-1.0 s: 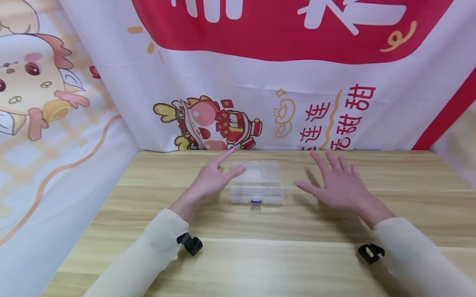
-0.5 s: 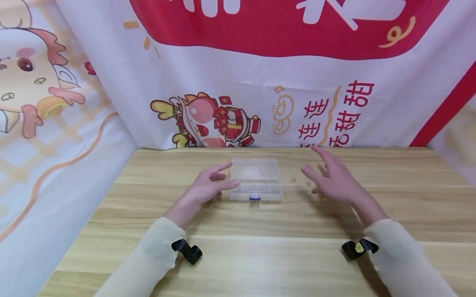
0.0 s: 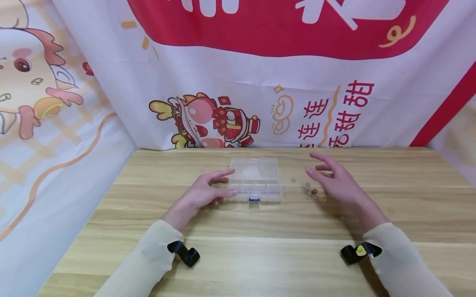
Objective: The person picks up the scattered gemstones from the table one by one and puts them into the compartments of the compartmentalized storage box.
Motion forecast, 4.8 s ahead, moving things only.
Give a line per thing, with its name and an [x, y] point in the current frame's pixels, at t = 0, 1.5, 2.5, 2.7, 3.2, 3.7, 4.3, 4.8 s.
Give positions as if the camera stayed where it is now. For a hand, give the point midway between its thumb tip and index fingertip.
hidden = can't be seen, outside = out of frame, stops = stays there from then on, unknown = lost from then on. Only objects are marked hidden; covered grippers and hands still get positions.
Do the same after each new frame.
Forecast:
dark brown gemstone: [315, 191] [313, 191] [312, 191] [311, 190] [304, 187] [297, 186] [292, 184] [282, 182]
right hand: [304, 159] [309, 192] [308, 189] [307, 188] [300, 185] [294, 185] [289, 183] [280, 180]

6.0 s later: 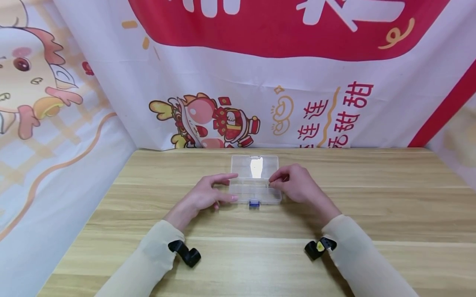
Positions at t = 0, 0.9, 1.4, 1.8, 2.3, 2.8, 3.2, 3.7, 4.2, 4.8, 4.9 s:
right hand: [267, 183] [267, 184] [268, 184] [268, 184] [267, 184] [271, 179] [278, 174] [288, 175] [291, 180] [289, 185] [289, 185]

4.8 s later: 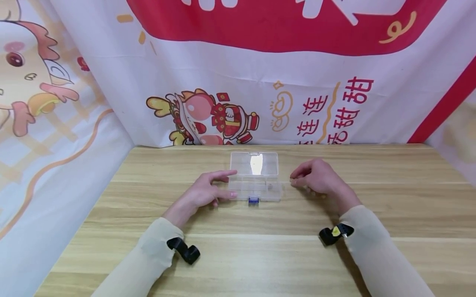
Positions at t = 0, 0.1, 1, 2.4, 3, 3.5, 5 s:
pale translucent gemstone: [291, 179] [291, 179] [290, 171] [273, 171] [263, 176] [260, 179] [259, 181]
right hand: [288, 181] [288, 181] [287, 173] [271, 172] [260, 177] [257, 179] [256, 182]

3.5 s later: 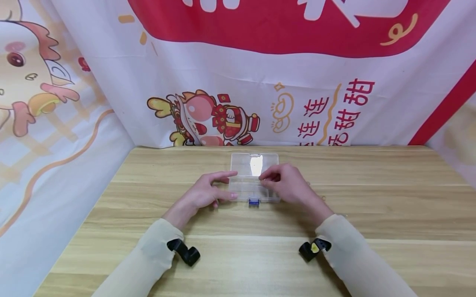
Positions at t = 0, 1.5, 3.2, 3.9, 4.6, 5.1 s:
right hand: [257, 181] [257, 184] [256, 184] [259, 180] [283, 174] [296, 182]

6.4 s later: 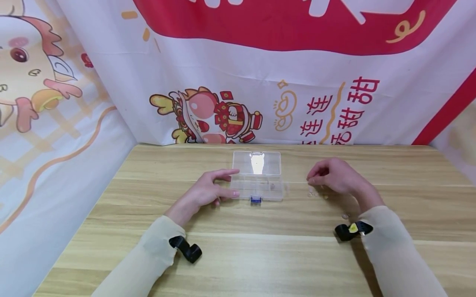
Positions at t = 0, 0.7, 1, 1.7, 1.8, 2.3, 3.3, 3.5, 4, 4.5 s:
small grayish gemstone: [308, 181] [296, 175] [293, 175] [287, 176] [286, 176] [284, 177] [270, 175] [267, 176] [261, 178] [258, 180]
right hand: [304, 181] [293, 176] [290, 177] [284, 177] [284, 177] [281, 177] [267, 177] [264, 177] [258, 179] [254, 181]

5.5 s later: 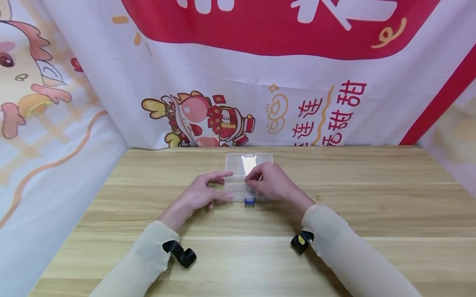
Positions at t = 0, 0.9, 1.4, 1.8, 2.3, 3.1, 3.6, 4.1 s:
right hand: [242, 183] [242, 183] [257, 178] [273, 177] [285, 183] [291, 191] stops

